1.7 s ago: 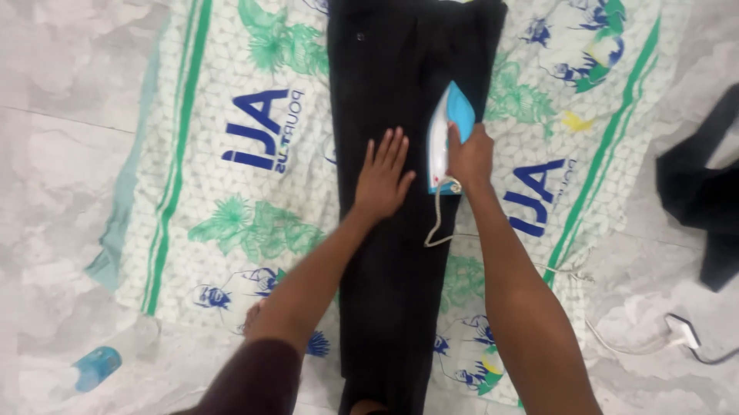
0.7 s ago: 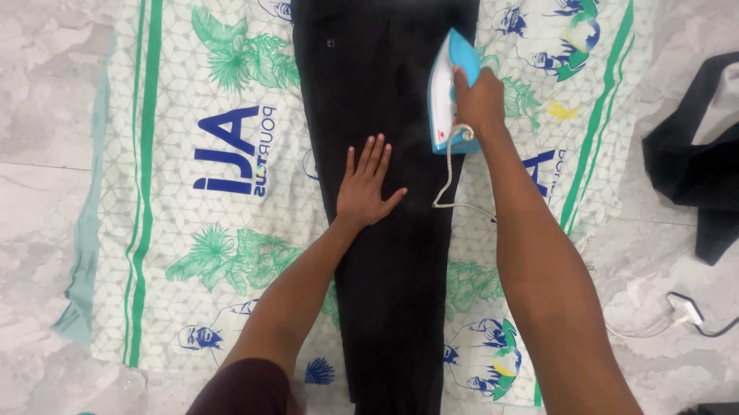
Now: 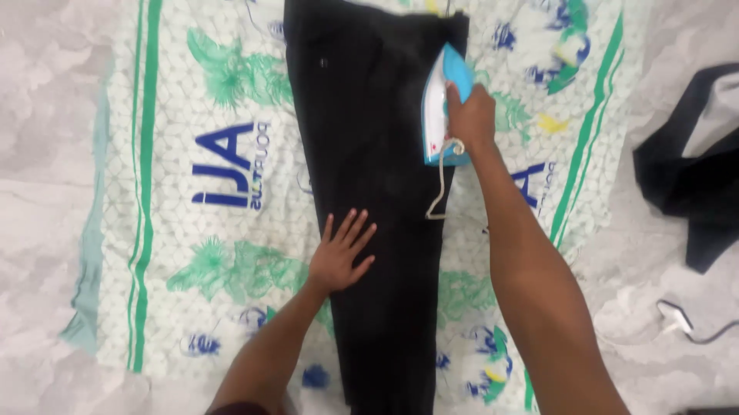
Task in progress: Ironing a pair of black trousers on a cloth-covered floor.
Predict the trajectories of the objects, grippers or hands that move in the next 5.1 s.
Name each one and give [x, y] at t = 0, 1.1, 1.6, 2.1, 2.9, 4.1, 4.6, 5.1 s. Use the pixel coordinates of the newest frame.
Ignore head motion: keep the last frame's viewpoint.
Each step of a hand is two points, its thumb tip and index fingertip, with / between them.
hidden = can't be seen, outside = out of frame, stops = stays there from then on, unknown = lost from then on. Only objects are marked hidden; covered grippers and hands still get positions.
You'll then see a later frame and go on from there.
blue and white iron: [446, 106] [439, 121] [431, 131] [439, 146] [453, 120] [436, 125] [411, 141] [429, 122]
right hand: [447, 84]/[464, 97] [438, 103]/[457, 112] [428, 124]/[447, 128] [439, 134]/[453, 146] [453, 103]/[465, 119] [433, 111]/[455, 114] [407, 135]/[429, 123] [426, 107]/[445, 120]

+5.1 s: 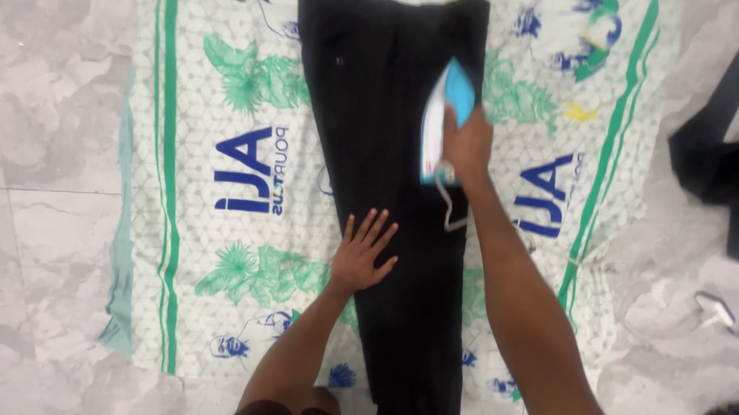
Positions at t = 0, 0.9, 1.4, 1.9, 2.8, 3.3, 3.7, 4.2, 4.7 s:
blue and white iron: [446, 123] [438, 242] [443, 224] [454, 184] [471, 110] [442, 284] [419, 288] [355, 207] [347, 181]
left hand: [394, 259]/[394, 225] [395, 261]/[394, 225] [408, 220]/[405, 191] [418, 160]/[419, 130] [422, 166]/[421, 130] [422, 163]/[419, 125] [369, 247]/[355, 218] [371, 310]/[363, 279] [369, 310]/[362, 280]
right hand: [443, 108]/[462, 120] [438, 234]/[454, 240] [440, 215]/[458, 224] [453, 172]/[468, 186] [466, 91]/[488, 95] [438, 280]/[459, 277] [408, 293]/[428, 280] [334, 206]/[362, 193] [334, 176]/[362, 177]

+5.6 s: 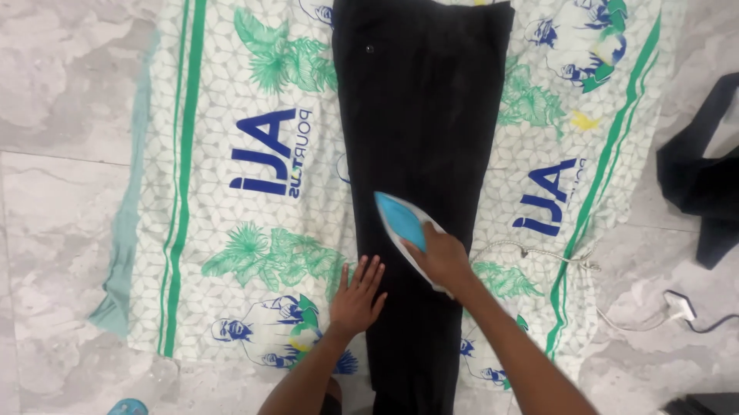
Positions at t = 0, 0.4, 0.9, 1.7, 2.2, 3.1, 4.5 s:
blue and white iron: [410, 236] [412, 170] [412, 158] [438, 182] [439, 146] [462, 118] [480, 126]
left hand: [385, 293]/[380, 262] [385, 292]/[380, 262] [383, 292]/[379, 263] [387, 291]/[382, 260] [400, 162]/[397, 128] [373, 90]/[374, 58] [381, 99]/[379, 63]
right hand: [401, 236]/[422, 220] [404, 165]/[425, 168] [402, 146]/[423, 148] [434, 175]/[451, 185] [438, 134]/[458, 142] [461, 96]/[486, 105] [484, 110]/[498, 126]

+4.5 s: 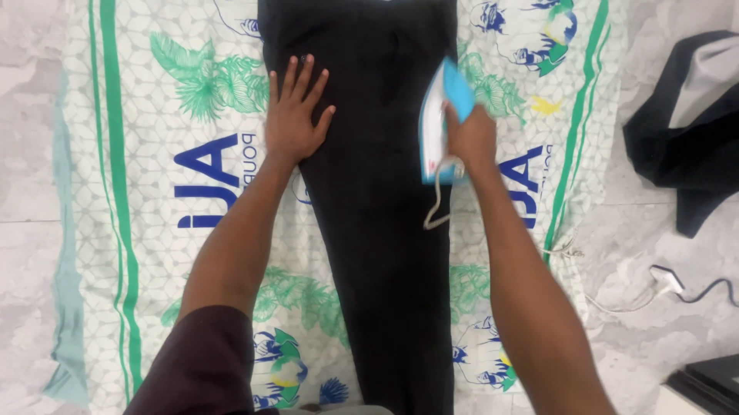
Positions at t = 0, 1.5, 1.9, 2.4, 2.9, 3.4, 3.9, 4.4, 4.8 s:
blue and white iron: [446, 122] [340, 220] [326, 192] [349, 227] [419, 201] [420, 188] [428, 160] [423, 101] [424, 238]
left hand: [332, 106]/[325, 67] [337, 274]/[316, 247] [335, 273]/[315, 246] [334, 270]/[315, 243] [334, 265]/[313, 238] [336, 264]/[314, 237] [334, 263]/[314, 236] [329, 265]/[325, 238] [333, 265]/[329, 237]
right hand: [447, 105]/[465, 119] [328, 211]/[351, 207] [313, 186]/[338, 183] [339, 225]/[363, 214] [425, 195]/[427, 214] [416, 187]/[433, 188] [427, 146]/[442, 158] [437, 61]/[444, 68] [428, 228]/[440, 238]

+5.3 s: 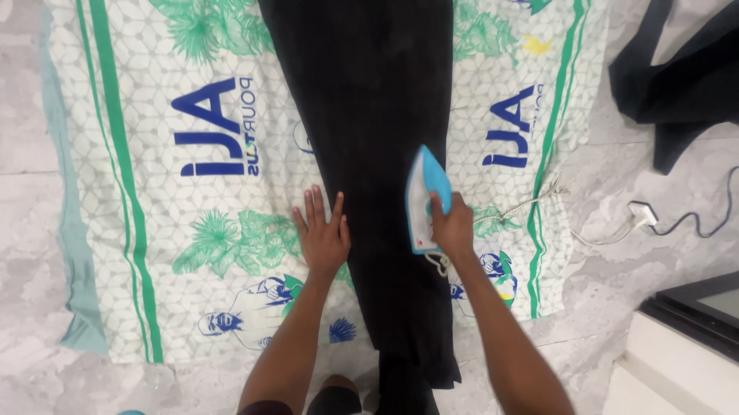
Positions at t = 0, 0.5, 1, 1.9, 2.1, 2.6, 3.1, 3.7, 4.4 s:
blue and white iron: [428, 201] [442, 118] [445, 98] [439, 173] [431, 231] [425, 122] [428, 189] [410, 241] [399, 210]
left hand: [343, 216]/[339, 191] [345, 217]/[338, 192] [353, 215]/[322, 188] [351, 212]/[321, 186] [352, 213]/[322, 187] [362, 215]/[320, 182] [368, 242]/[356, 234] [416, 355]/[406, 347] [483, 411]/[482, 388]
right hand: [428, 197]/[439, 205] [445, 101]/[456, 116] [448, 71]/[459, 91] [439, 173]/[448, 186] [429, 228]/[447, 217] [427, 102]/[444, 116] [427, 177]/[437, 173] [406, 250]/[417, 227] [387, 215]/[408, 198]

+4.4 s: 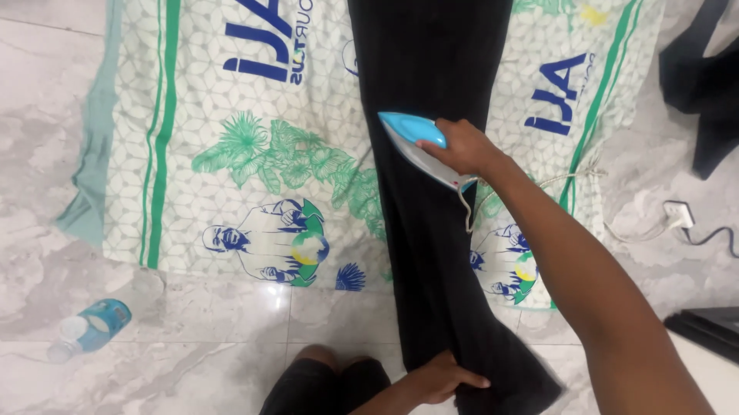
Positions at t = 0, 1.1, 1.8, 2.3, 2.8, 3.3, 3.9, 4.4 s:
blue and white iron: [427, 146] [484, 133] [405, 161] [395, 147] [389, 91] [375, 40] [426, 148] [468, 93]
left hand: [480, 381]/[479, 363] [407, 323]/[409, 324] [395, 344]/[399, 336] [377, 291]/[376, 283] [367, 233]/[372, 208] [373, 244]/[384, 220] [371, 242]/[381, 219] [371, 238]/[381, 215]
right hand: [417, 145]/[437, 140] [482, 116]/[495, 135] [399, 148]/[411, 157] [389, 132]/[406, 137] [380, 72]/[396, 89] [367, 21]/[388, 36] [429, 132]/[435, 152] [467, 74]/[476, 96]

